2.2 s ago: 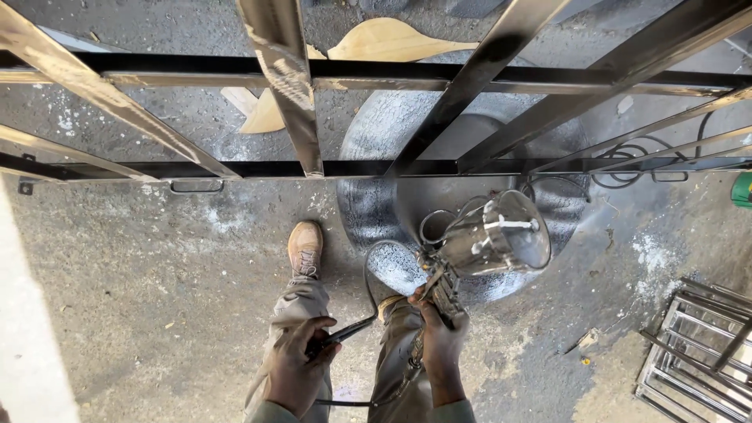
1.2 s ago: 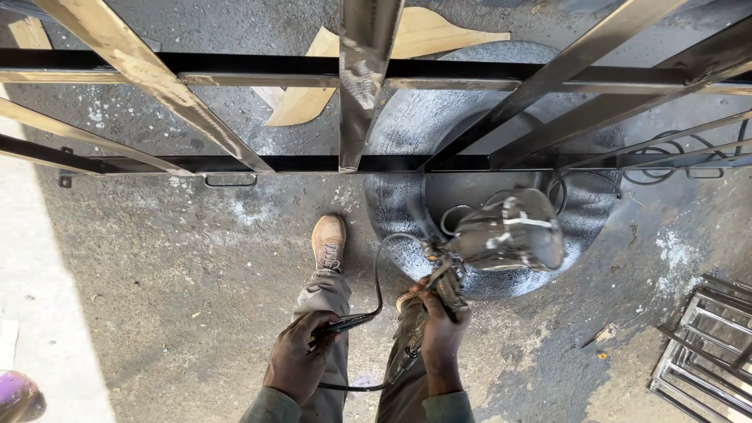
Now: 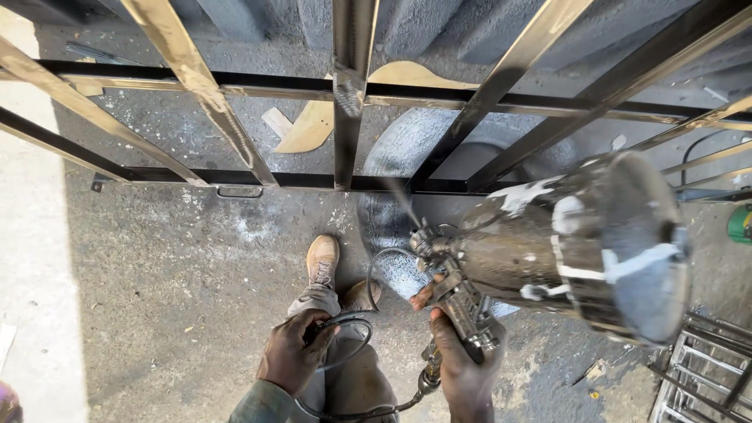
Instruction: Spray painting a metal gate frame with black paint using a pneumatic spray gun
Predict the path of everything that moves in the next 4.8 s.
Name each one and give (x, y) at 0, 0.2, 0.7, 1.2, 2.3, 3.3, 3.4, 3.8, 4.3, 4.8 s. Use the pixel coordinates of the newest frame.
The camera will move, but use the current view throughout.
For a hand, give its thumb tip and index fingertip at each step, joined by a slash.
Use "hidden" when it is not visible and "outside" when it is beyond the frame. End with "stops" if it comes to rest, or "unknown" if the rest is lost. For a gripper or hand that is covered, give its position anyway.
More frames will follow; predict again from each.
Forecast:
metal spray gun with paint cup: (488, 256) (536, 277) (427, 270) (404, 252) (538, 307) (545, 295) (527, 296) (584, 294) (726, 282) outside
black coiled air hose: (350, 323) (338, 324) (308, 326) (293, 331) (266, 308) (241, 301) (243, 301) (263, 319) (426, 353) (461, 350)
left hand: (335, 330)/(329, 320) (320, 335)/(314, 327) (298, 342)/(298, 323) (273, 343)/(280, 331) (238, 320)/(242, 309) (195, 320)/(219, 295) (196, 316)/(220, 292) (225, 328)/(254, 304) (378, 360)/(406, 338) (407, 356)/(439, 333)
right hand: (434, 314)/(425, 306) (455, 324)/(459, 301) (381, 322)/(412, 321) (364, 301)/(384, 311) (440, 344)/(464, 312) (423, 333)/(438, 316) (409, 346)/(424, 324) (451, 336)/(453, 327) (594, 305)/(608, 299) (625, 364)/(610, 346)

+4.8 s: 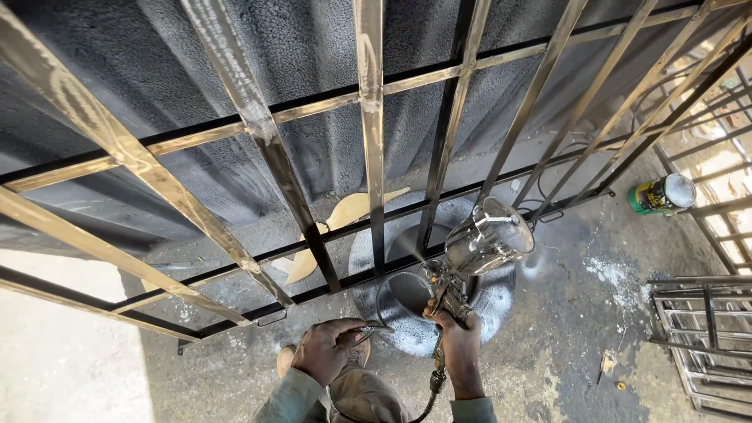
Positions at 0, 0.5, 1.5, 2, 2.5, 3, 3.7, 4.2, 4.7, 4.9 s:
metal spray gun with paint cup: (464, 258) (495, 206) (458, 242) (486, 209) (403, 271) (412, 241) (516, 167) (510, 169) (494, 184) (525, 174)
black coiled air hose: (374, 327) (377, 312) (383, 329) (344, 307) (329, 315) (320, 310) (322, 291) stops
left hand: (353, 335)/(365, 324) (352, 324)/(360, 303) (367, 339)/(379, 320) (321, 320)/(331, 300) (309, 330)/(322, 311) (298, 323)/(314, 304) (300, 304)/(313, 288) (304, 305)/(315, 290) (297, 310)/(309, 294) (297, 309)/(310, 297)
right hand: (430, 307)/(428, 304) (459, 266)/(459, 249) (438, 302)/(431, 297) (434, 275)/(447, 261) (374, 314)/(374, 298) (376, 297)/(383, 278) (450, 228)/(459, 215) (453, 234)/(459, 230) (443, 252)/(465, 257) (462, 238)/(477, 236)

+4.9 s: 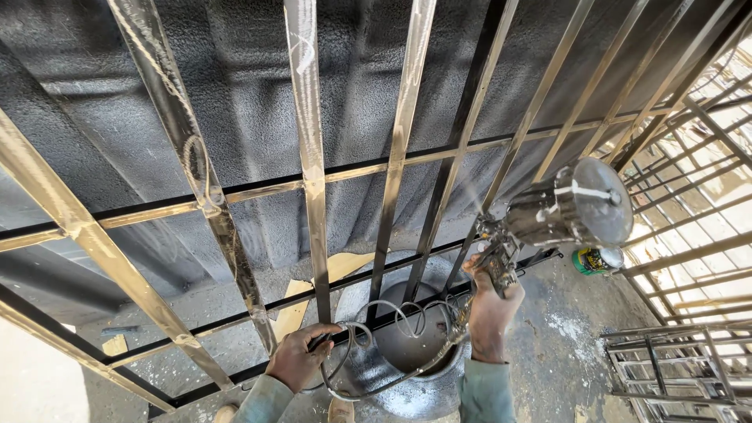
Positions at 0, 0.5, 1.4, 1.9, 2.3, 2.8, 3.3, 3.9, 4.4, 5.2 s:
metal spray gun with paint cup: (517, 226) (488, 247) (474, 263) (451, 238) (416, 238) (425, 241) (463, 249) (437, 263) (402, 249) (403, 265)
black coiled air hose: (350, 329) (354, 334) (355, 341) (341, 336) (328, 339) (320, 340) (310, 335) (343, 331) (353, 348) (357, 338)
left hand: (332, 343)/(342, 332) (333, 348)/(344, 337) (336, 356)/(346, 345) (318, 350)/(326, 338) (305, 352)/(311, 341) (292, 354)/(301, 342) (285, 359)/(298, 345) (321, 357)/(337, 347) (331, 358)/(348, 350) (342, 356)/(356, 350)
right hand: (473, 275)/(485, 273) (454, 293)/(451, 283) (446, 308)/(445, 298) (420, 288)/(420, 281) (394, 294)/(393, 277) (393, 293)/(388, 288) (420, 289)/(437, 280) (404, 292)/(414, 284) (399, 272)/(416, 253) (398, 308)/(414, 293)

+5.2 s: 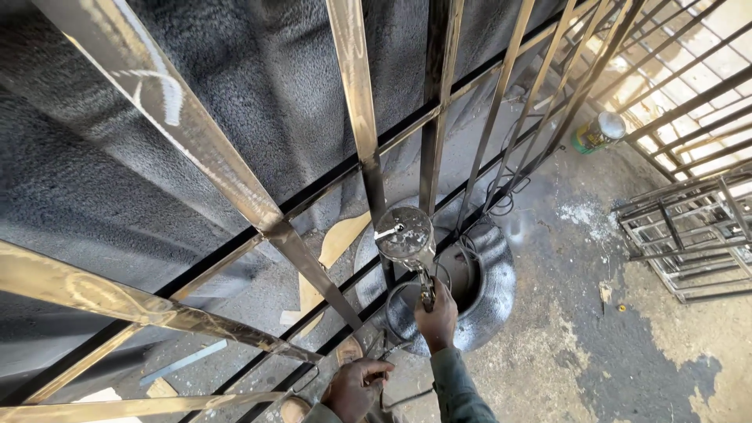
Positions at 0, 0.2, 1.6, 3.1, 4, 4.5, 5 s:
metal spray gun with paint cup: (411, 249) (418, 238) outside hidden (600, 129) (545, 176) outside
black coiled air hose: (390, 355) (392, 348) (400, 282) (404, 337) (392, 345) (367, 335) (390, 323)
left hand: (382, 382)/(394, 368) (384, 376)/(392, 361) (386, 316)/(388, 312) (388, 348)/(383, 332) (382, 356)/(375, 348) (349, 347)/(346, 339) (368, 332)/(367, 322)
right hand: (422, 299)/(433, 276) (433, 281)/(444, 254) (466, 1)/outside (742, 41)/outside (559, 248)/(536, 226) (499, 301)/(482, 294) (688, 160)/(644, 89)

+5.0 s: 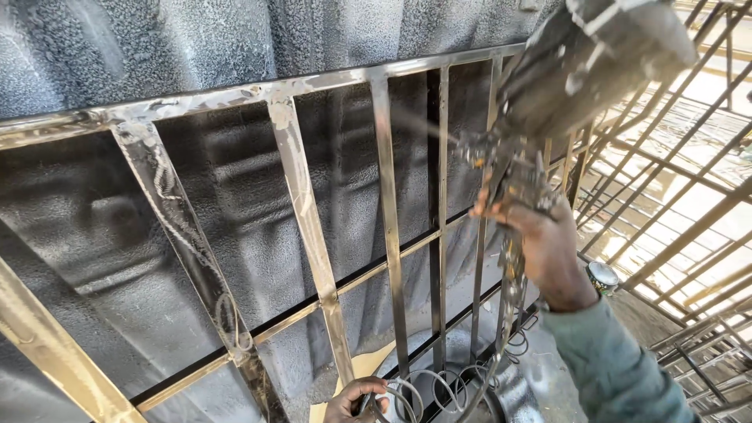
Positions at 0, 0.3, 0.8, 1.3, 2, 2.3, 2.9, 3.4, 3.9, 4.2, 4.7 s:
metal spray gun with paint cup: (523, 135) (538, 94) (533, 88) (533, 69) (500, 51) (423, 62) (345, 40) (455, 31) (388, 52) (286, 61) (154, 83)
black coiled air hose: (405, 394) (409, 392) (417, 383) (425, 381) (431, 377) (393, 402) outside outside outside outside outside
left hand: (386, 400)/(385, 393) (385, 399)/(387, 394) (396, 399)/(396, 385) (405, 389)/(404, 380) (402, 391)/(414, 379) outside/(371, 404) outside outside outside outside outside
right hand: (500, 198)/(485, 181) (514, 158)/(513, 133) (507, 148)/(507, 120) (521, 128)/(523, 107) (508, 95)/(497, 96) (417, 125)/(412, 108) (346, 93)/(352, 110) (451, 76)/(468, 84) (399, 102)/(421, 84) (293, 120)/(292, 120) (183, 166)/(158, 127)

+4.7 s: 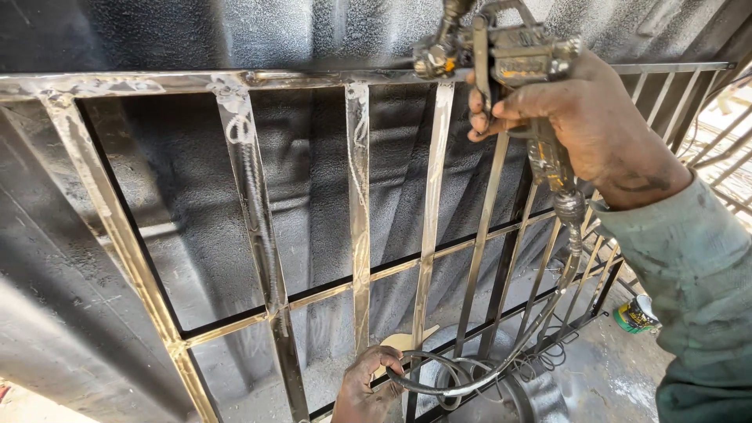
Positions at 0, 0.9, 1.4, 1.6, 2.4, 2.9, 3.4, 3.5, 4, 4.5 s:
metal spray gun with paint cup: (499, 56) (605, 87) (497, 101) (484, 108) (425, 117) (427, 84) (291, 105) (306, 108) (417, 141) (427, 274)
black coiled air hose: (432, 375) (440, 386) (427, 392) (419, 396) (401, 421) outside outside outside outside outside
left hand: (409, 378)/(401, 374) (417, 395)/(412, 380) (395, 400)/(396, 388) (394, 403)/(389, 392) outside/(367, 411) outside outside outside outside outside
right hand: (498, 110)/(474, 84) (590, 134)/(589, 117) (482, 162)/(478, 159) (477, 173)/(466, 151) (411, 184)/(402, 164) (404, 155)/(402, 138) (286, 181)/(284, 161) (300, 173)/(293, 148) (395, 204)/(397, 194) (412, 341)/(407, 343)

